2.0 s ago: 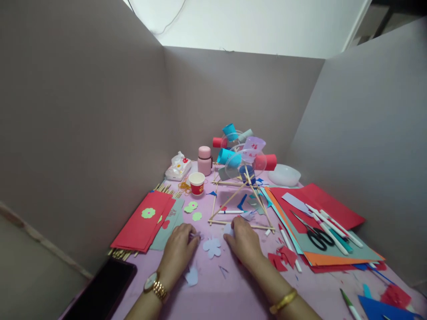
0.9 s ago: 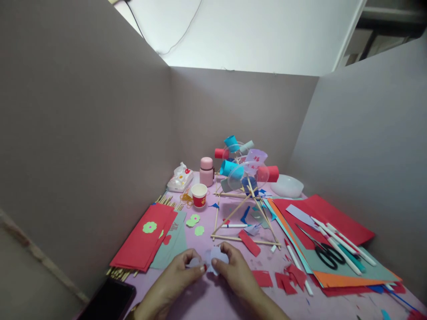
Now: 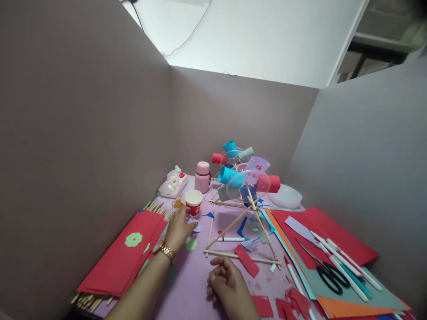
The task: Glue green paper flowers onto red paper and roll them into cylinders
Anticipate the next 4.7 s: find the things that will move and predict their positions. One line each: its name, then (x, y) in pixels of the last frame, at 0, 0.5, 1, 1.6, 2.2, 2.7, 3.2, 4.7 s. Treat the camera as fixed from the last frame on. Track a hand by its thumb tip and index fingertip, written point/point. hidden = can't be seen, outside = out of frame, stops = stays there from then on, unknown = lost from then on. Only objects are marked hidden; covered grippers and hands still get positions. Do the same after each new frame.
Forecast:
red paper strip: (247, 260) (247, 260) (247, 260) (263, 246) (297, 274) (291, 296) hidden hidden
red paper strip: (262, 307) (262, 307) (262, 307) (256, 297) (256, 271) (279, 296) hidden hidden
white marker: (298, 284) (298, 284) (298, 284) (298, 284) (298, 284) (296, 277) (294, 271) (416, 289)
left hand: (196, 215)/(193, 208) (213, 254)/(220, 247) (215, 252)/(222, 246) (248, 294)/(248, 287) (257, 284)/(253, 293) (285, 307)/(288, 293) (286, 311)/(291, 303) outside
right hand: (210, 274)/(212, 265) (271, 248)/(270, 239) (275, 244)/(268, 243) (267, 259)/(267, 262) (300, 279)/(299, 281) (297, 298)/(288, 292) (313, 297)/(302, 288) outside/(424, 306)

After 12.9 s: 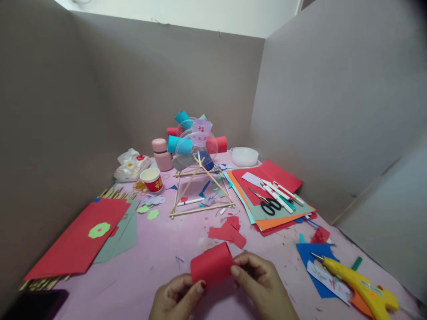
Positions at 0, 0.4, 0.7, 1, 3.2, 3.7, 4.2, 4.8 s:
red paper cylinder with green flower: (212, 266) (209, 260) (210, 265) (210, 265) (224, 295) (196, 268) (219, 276) (207, 293)
right hand: (231, 267)/(229, 273) (233, 264)/(230, 253) (228, 263)/(228, 272) (228, 262)/(228, 275) (229, 258)/(234, 271) (207, 314)/(207, 273) (219, 281)/(220, 291) (227, 287)/(223, 295)

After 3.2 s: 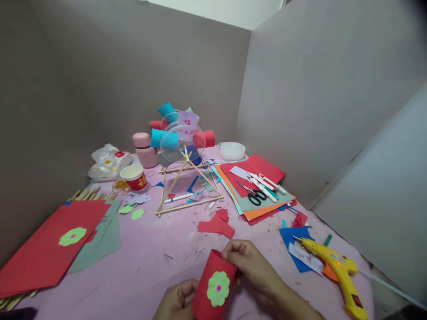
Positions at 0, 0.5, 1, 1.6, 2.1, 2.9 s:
red paper cylinder with green flower: (214, 286) (186, 264) (209, 268) (198, 287) (199, 285) (205, 283)
right hand: (219, 250)/(224, 262) (198, 307)/(197, 268) (209, 273)/(211, 283) (217, 278)/(214, 286) (222, 271)/(221, 285) (205, 283)/(197, 281)

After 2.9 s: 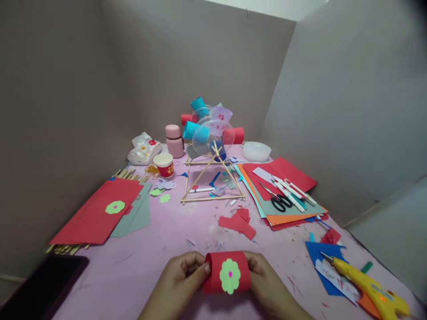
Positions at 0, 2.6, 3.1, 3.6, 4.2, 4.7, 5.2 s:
red paper cylinder with green flower: (227, 272) (214, 259) (229, 280) (225, 280) (214, 267) (215, 267) (228, 269)
left hand: (213, 267)/(211, 278) (215, 255)/(218, 256) unknown
right hand: (227, 273)/(220, 268) (230, 250)/(230, 262) (240, 261)/(233, 259) (242, 261)/(234, 262) (234, 257)/(230, 266) (237, 257)/(236, 266) (233, 259)/(238, 264)

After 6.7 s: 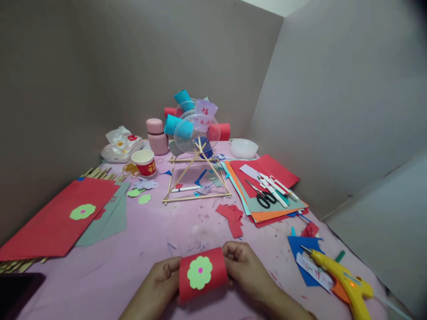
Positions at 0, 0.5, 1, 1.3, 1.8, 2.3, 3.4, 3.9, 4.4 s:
red paper cylinder with green flower: (203, 273) (201, 279) (201, 270) (200, 275) (199, 274) (210, 249) hidden (198, 264) (201, 268)
left hand: (204, 266)/(212, 272) (192, 265)/(197, 264) (195, 290)/(187, 253) (196, 286)/(191, 247) (172, 258)/(182, 234) (173, 249)/(171, 231) unknown
right hand: (214, 261)/(220, 269) (215, 275)/(215, 276) (213, 273)/(219, 273) (212, 278)/(214, 278) (209, 279)/(215, 278) (212, 265)/(208, 264) unknown

